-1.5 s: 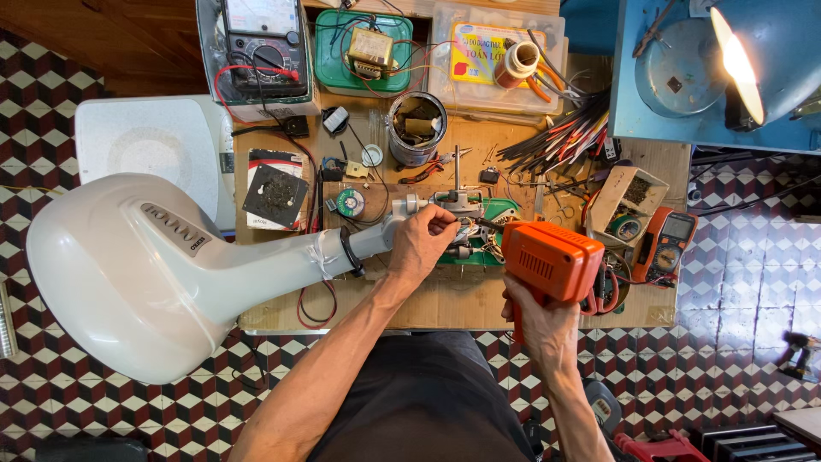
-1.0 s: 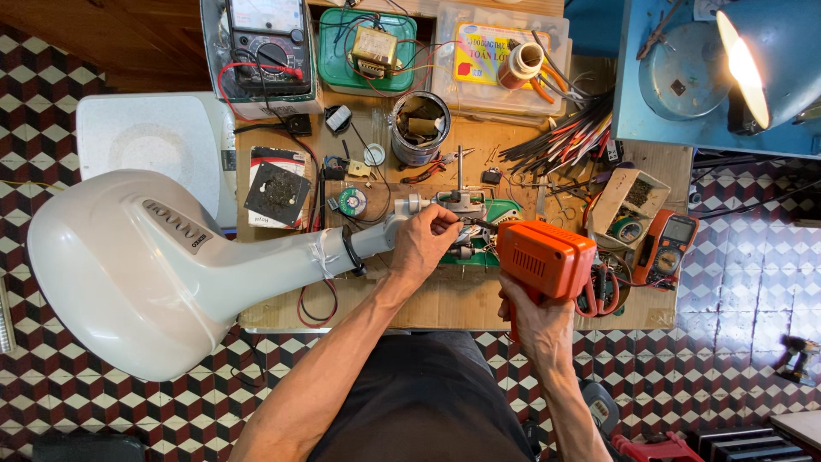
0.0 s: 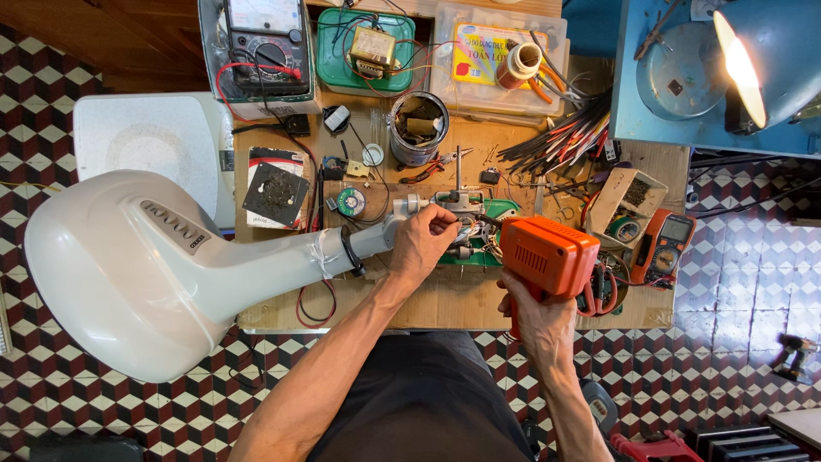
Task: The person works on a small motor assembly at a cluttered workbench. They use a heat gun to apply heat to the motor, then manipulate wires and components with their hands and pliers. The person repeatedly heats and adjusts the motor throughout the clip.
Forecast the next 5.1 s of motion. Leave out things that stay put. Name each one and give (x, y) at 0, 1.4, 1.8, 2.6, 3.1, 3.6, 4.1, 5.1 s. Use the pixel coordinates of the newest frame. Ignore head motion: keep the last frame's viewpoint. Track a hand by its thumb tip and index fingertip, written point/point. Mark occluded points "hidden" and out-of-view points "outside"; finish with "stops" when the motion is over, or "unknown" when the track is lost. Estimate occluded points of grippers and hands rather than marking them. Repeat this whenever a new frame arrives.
orange soldering gun: (546, 259) (587, 256) (566, 242) (569, 245) stops
motor lead wires: (467, 228) (481, 253) (479, 248) stops
left hand: (459, 227)/(453, 222) (457, 261)/(464, 248) stops
right hand: (508, 278)/(512, 272) (559, 275)/(552, 276) (544, 264)/(536, 264) stops

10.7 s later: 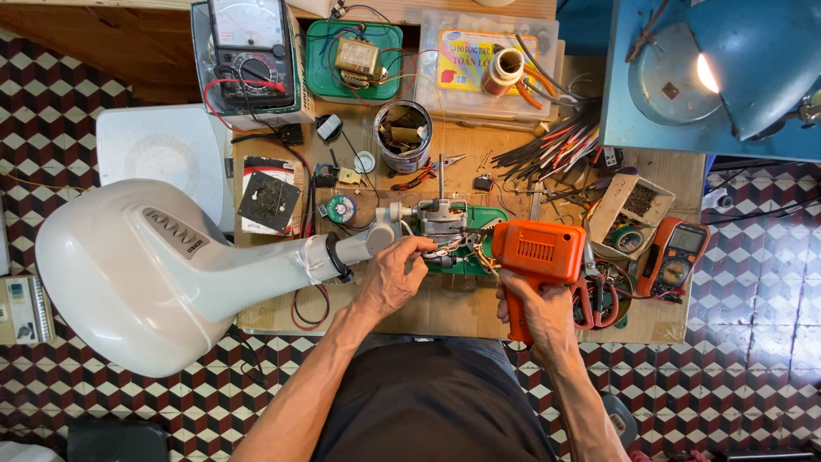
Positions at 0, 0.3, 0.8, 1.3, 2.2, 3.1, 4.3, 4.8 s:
orange soldering gun: (538, 257) (536, 257) (540, 257) (537, 256) (669, 289) (615, 314) (614, 281) (614, 281)
left hand: (419, 257)/(429, 244) (419, 258)/(428, 245) (417, 257)/(426, 244) (418, 257)/(427, 245) (411, 258)/(420, 245) (419, 251)/(429, 240) (424, 243)/(426, 239) (424, 235)/(424, 231)
right hand: (507, 275)/(506, 273) (506, 275)/(505, 273) (511, 275)/(509, 273) (507, 274)/(504, 272) (653, 281)/(628, 280) (599, 303)/(576, 307) (445, 224)/(467, 229) (575, 236)/(594, 203)

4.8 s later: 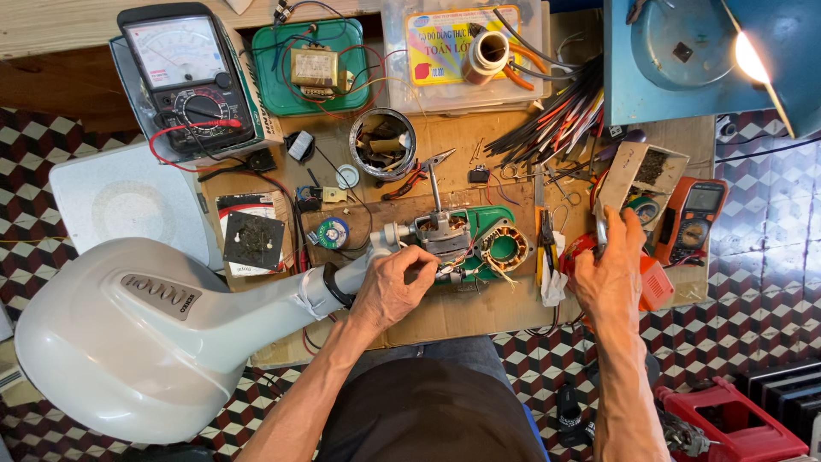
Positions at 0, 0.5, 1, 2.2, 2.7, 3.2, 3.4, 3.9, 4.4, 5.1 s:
thin white wire sleeve: hidden hidden hidden (573, 225) (548, 222) (533, 227) (536, 232) (530, 232) (557, 232) (594, 231)
left hand: (433, 268)/(433, 262) (441, 272)/(439, 264) (443, 270)/(446, 259) (440, 269)/(441, 259) (440, 268)/(440, 258) (440, 270)/(440, 257) (441, 270)/(439, 259) (442, 269)/(441, 257) (441, 269)/(430, 246) (431, 261)/(440, 247)
right hand: (595, 246)/(613, 209) (482, 282)/(475, 266) (589, 265)/(598, 249) (599, 225)/(589, 212) (513, 225)/(500, 224) (497, 233)/(492, 229) (498, 235)/(492, 232) (491, 237)/(486, 234) (541, 225)/(529, 226) (580, 246)/(588, 237)

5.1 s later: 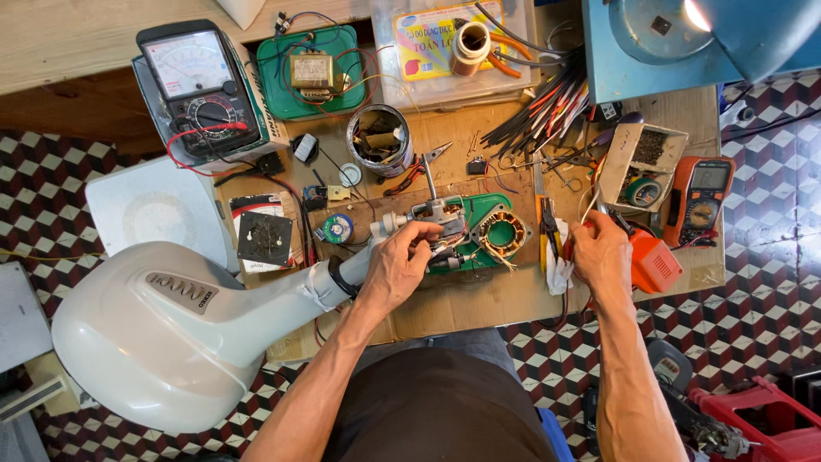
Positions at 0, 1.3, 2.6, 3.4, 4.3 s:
left hand: (425, 241)/(433, 228) (442, 247)/(429, 250) (425, 234)/(441, 241) (421, 241)/(435, 243) (435, 246)/(439, 234)
right hand: (576, 223)/(585, 215) (486, 287)/(486, 265) (447, 261)/(446, 254) (441, 260)/(444, 252) (440, 255)/(443, 248)

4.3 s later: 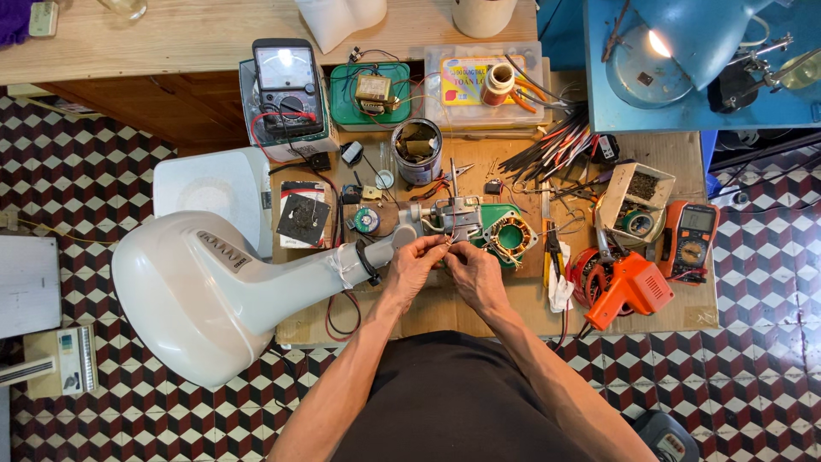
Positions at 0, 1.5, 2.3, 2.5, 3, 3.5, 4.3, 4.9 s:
motor lead wires: (452, 241) (455, 231) (456, 225) (463, 223) (469, 231) (465, 231) (472, 237) (464, 236)
left hand: (443, 247)/(447, 242) (450, 237)/(450, 237) (456, 233)/(451, 233) (458, 234)/(456, 227) (461, 238)/(461, 232) stops
right hand: (447, 254)/(450, 252) (457, 236)/(462, 232) (467, 221)/(466, 222) (473, 231)/(470, 205) (477, 232)/(481, 238) (470, 241)/(469, 228) (486, 236)/(486, 239) (472, 243)/(470, 235)

